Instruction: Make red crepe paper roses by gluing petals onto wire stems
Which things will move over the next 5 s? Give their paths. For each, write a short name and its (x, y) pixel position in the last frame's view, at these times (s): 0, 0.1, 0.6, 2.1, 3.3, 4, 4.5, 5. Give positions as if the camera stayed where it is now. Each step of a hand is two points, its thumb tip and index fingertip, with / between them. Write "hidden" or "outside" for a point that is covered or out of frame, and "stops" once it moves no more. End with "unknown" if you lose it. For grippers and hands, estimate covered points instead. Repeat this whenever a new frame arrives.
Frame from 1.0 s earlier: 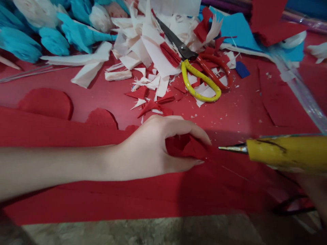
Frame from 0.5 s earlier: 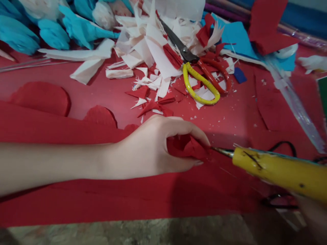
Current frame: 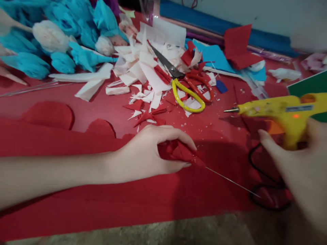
yellow hot glue gun: (289, 116) (273, 113) (257, 120) stops
red crepe paper rose on a wire stem: (176, 151) (177, 151) (177, 154) (177, 154) (179, 156) (190, 145) (202, 150) hidden
left hand: (185, 163)/(192, 152) (185, 163)/(191, 152) (188, 164)/(194, 154) (188, 166)/(197, 155) (190, 170)/(200, 151) (192, 168)/(190, 164) (208, 179)/(203, 172) unknown
right hand: (256, 130)/(281, 133) (253, 127)/(273, 130) (234, 158)/(238, 134) (204, 168)/(199, 158) (211, 167)/(207, 163) (218, 169)/(224, 158) (243, 178)/(260, 177) unknown

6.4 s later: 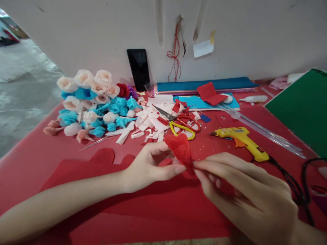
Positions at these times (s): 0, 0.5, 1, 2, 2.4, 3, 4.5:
left hand: (187, 168)/(189, 166) (187, 166)/(190, 163) (184, 161)/(185, 156) (187, 170)/(189, 165) (188, 171)/(190, 165) stops
right hand: (204, 168)/(199, 167) (212, 168)/(216, 179) (218, 128)/(221, 134) (192, 165)/(194, 160) (190, 166)/(194, 161) (190, 166)/(190, 159) (192, 167)/(190, 160)

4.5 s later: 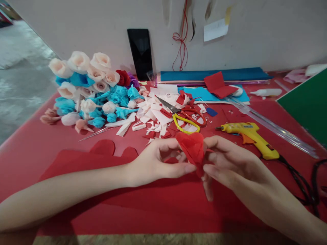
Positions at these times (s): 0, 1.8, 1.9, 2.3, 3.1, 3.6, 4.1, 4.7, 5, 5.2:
red crepe paper rose on a wire stem: (193, 148) (192, 147) (193, 147) (192, 146) (191, 135) (197, 137) (195, 137) (196, 136) (200, 136) (197, 137)
left hand: (196, 168)/(199, 160) (193, 170)/(199, 165) (193, 170)/(198, 165) (193, 168)/(198, 163) (193, 157)/(194, 160) (195, 160)/(194, 161) (195, 160)/(192, 165) (194, 157)/(195, 165) (196, 160)/(194, 159) (195, 159)/(193, 162)

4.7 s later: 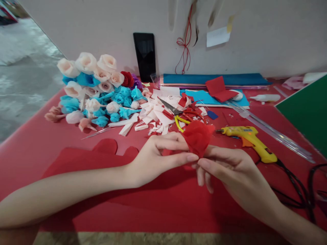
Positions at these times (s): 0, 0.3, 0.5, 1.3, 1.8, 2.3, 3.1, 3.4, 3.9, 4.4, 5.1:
red crepe paper rose on a wire stem: (198, 137) (202, 137) (200, 138) (200, 142) (206, 147) (206, 147) (206, 142) (205, 144) (205, 146) (210, 140) (205, 148)
left hand: (197, 158)/(197, 165) (198, 160)/(196, 159) (197, 159)/(196, 163) (196, 156)/(186, 157) (190, 153)/(185, 159) (187, 156)/(185, 163) (198, 160)/(195, 155) (197, 158)/(193, 159) (195, 158)/(189, 161) (197, 160)/(191, 162) (193, 157)/(189, 160)
right hand: (196, 162)/(198, 172) (200, 164)/(207, 181) (198, 164)/(205, 180) (196, 175)/(207, 182) (195, 178)/(203, 172) (196, 180)/(205, 175) (201, 170)/(201, 171) (197, 178)/(200, 171) (194, 181)/(199, 172) (205, 168)/(202, 167) (195, 182)/(202, 175)

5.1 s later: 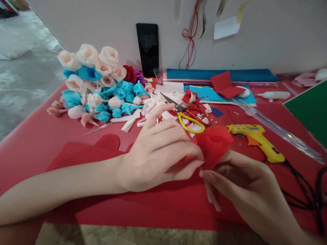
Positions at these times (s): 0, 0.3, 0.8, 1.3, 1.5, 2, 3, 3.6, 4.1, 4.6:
red crepe paper rose on a wire stem: (213, 146) (210, 144) (216, 139) (214, 144) (213, 146) (209, 144) (208, 144) (214, 139) (217, 136) (219, 136)
left hand: (201, 154)/(195, 158) (196, 153)/(192, 159) (202, 153)/(198, 155) (195, 152)/(193, 154) (194, 154)/(193, 155) (190, 146)/(189, 152) (192, 147)/(189, 151) (194, 150)/(197, 149) (205, 159)/(200, 159) (200, 147)/(204, 153)
right hand: (201, 181)/(209, 174) (200, 179)/(208, 176) (207, 166)/(206, 168) (201, 178)/(210, 173) (200, 182)/(211, 176) (204, 175)/(206, 174) (200, 175)/(206, 172) (208, 163)/(203, 171) (210, 160)/(210, 175) (212, 159)/(207, 172)

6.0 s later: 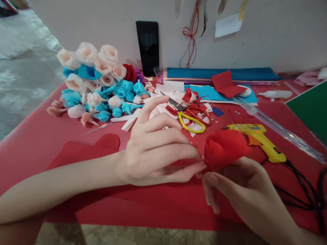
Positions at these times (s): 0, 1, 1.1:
right hand: (201, 178)/(209, 173) (202, 172)/(206, 171) (200, 175)/(206, 171)

